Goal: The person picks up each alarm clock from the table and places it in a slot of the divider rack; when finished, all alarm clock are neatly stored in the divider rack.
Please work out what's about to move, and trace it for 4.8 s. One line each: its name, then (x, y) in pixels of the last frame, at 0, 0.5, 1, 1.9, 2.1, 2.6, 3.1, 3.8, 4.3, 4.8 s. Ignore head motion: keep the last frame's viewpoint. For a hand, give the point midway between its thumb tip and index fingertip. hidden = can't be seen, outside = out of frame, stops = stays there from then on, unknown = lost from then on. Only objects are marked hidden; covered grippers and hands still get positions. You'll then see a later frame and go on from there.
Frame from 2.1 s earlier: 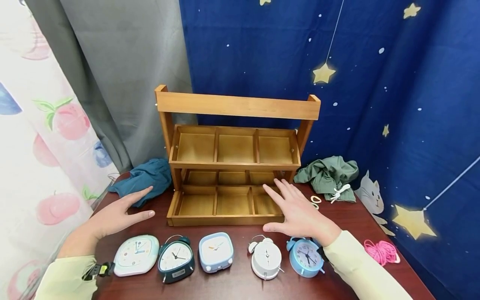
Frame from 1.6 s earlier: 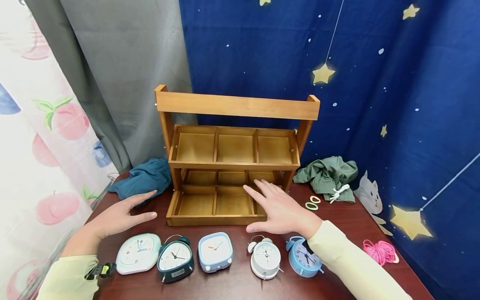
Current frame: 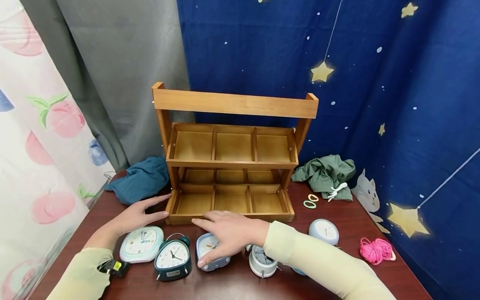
dark green alarm clock: (173, 257) (173, 257) (172, 258) (188, 222) (194, 205) (195, 197) stops
right hand: (191, 241) (175, 255) (167, 259) (184, 222) (190, 207) (191, 198) (189, 201) (189, 197) (198, 207) (210, 244)

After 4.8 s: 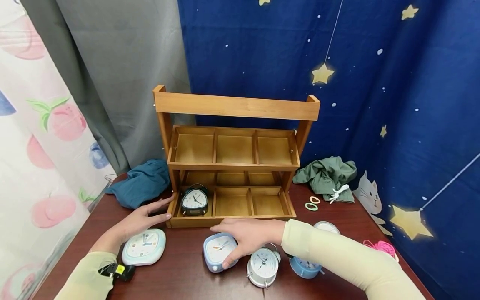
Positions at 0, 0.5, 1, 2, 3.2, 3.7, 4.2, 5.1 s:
light blue square alarm clock: (221, 251) (219, 251) (225, 221) (231, 199) stops
right hand: (211, 247) (213, 251) (218, 222) (225, 200) (228, 201) (249, 209) (255, 245) (255, 255)

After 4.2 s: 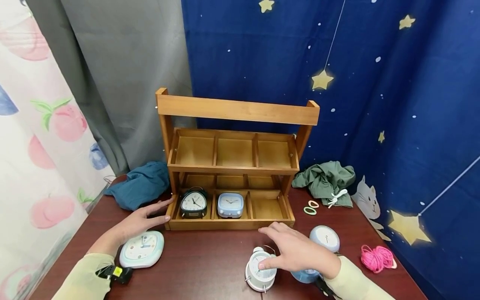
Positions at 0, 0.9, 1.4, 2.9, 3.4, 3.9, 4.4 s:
white twin-bell alarm clock: (261, 269) (263, 259) (264, 256) (264, 204) (262, 205) stops
right hand: (255, 248) (254, 258) (253, 256) (259, 204) (258, 203) (276, 206) (288, 246)

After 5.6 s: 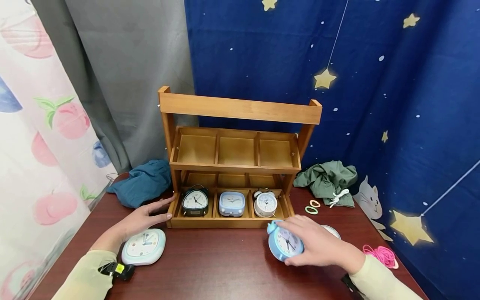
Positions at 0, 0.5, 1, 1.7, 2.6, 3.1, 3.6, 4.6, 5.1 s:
blue twin-bell alarm clock: (286, 242) (246, 187) (212, 151) (194, 145) stops
round lavender alarm clock: (331, 232) (331, 232) (331, 232) (331, 232) (331, 232) (331, 232) (331, 232) (324, 239) (305, 221)
right hand: (276, 243) (235, 189) (201, 150) (183, 146) (204, 164) (269, 192) (301, 217) (315, 238) (295, 222)

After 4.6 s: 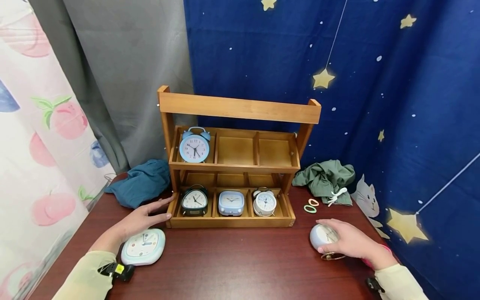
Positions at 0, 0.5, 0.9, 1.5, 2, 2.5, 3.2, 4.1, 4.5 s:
round lavender alarm clock: (324, 238) (306, 221) (280, 185) (247, 143) (235, 145) stops
right hand: (313, 236) (294, 221) (270, 184) (236, 139) (224, 142) (224, 143) (199, 207) (145, 262) (150, 264)

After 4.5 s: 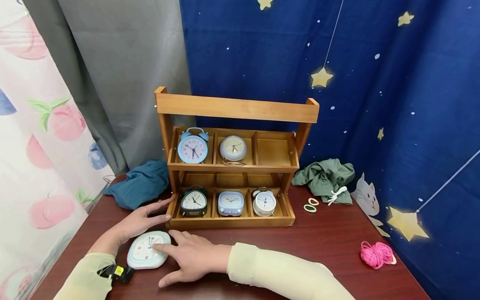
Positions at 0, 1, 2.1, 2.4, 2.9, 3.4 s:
mint and white square clock: (149, 250) (163, 256) (265, 172) (277, 149) stops
right hand: (149, 266) (155, 256) (259, 174) (271, 151) (268, 147) (267, 150)

